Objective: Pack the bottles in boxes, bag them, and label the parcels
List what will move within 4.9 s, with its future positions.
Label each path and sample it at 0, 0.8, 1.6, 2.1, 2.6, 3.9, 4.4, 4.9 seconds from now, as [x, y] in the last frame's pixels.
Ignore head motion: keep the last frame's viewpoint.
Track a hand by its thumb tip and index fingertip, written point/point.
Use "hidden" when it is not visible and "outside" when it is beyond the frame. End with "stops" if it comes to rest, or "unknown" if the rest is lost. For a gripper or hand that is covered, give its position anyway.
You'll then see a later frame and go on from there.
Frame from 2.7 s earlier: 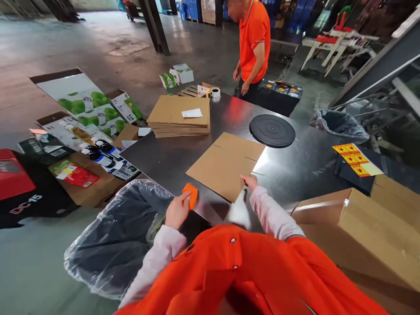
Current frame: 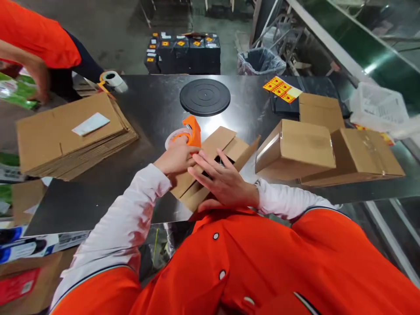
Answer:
brown cardboard box: [213, 166] [211, 171] [209, 171] [207, 172] [217, 180] [212, 167] [206, 159] [198, 161]
orange tape dispenser: [185, 136] [154, 160] hidden hidden [203, 162] [196, 203] [144, 184] [86, 150]
left hand: [197, 156]/[199, 153] [177, 169]/[168, 163] unknown
right hand: [192, 205]/[189, 172] [183, 192]/[183, 167] unknown

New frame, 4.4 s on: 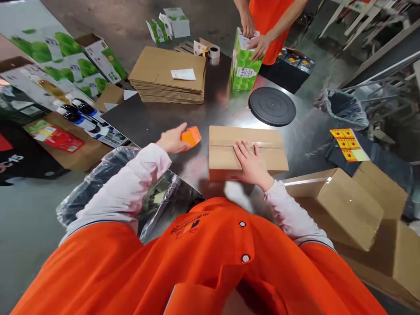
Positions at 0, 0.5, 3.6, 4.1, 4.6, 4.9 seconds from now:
brown cardboard box: [247, 152] [240, 149] [239, 135] [245, 148] stops
orange tape dispenser: [188, 138] [179, 89] hidden [171, 151] stops
bubble wrap sheet: hidden hidden hidden hidden [244, 229] [227, 219]
left hand: [186, 142]/[185, 128] [192, 110]/[194, 104] [202, 134]/[198, 115] [211, 159]/[211, 151] [201, 197]/[205, 196] [208, 204]/[215, 200]
right hand: [227, 175]/[231, 148] [214, 160]/[227, 138] [289, 150]/[275, 150] [261, 194]/[256, 201] [245, 234]/[255, 236] [239, 241]/[239, 238]

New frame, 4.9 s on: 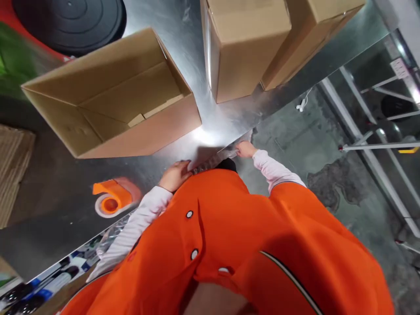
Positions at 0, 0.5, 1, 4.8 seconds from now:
bubble wrap sheet: [217, 157] [219, 152] [185, 184] [134, 103]
left hand: [192, 173]/[192, 164] [196, 150]/[196, 147] [176, 164]/[162, 169] [143, 211]/[129, 201]
right hand: [238, 153]/[237, 152] [238, 133]/[233, 128] [202, 158]/[208, 152] [215, 159]/[217, 159]

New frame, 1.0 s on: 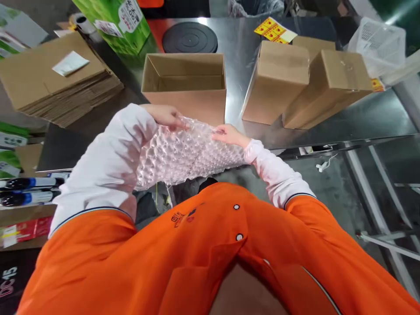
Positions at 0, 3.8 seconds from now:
bubble wrap sheet: [187, 153] [189, 91]
left hand: [191, 129]/[180, 133] [147, 156]/[144, 146]
right hand: [209, 138]/[216, 140] [219, 155]/[221, 157]

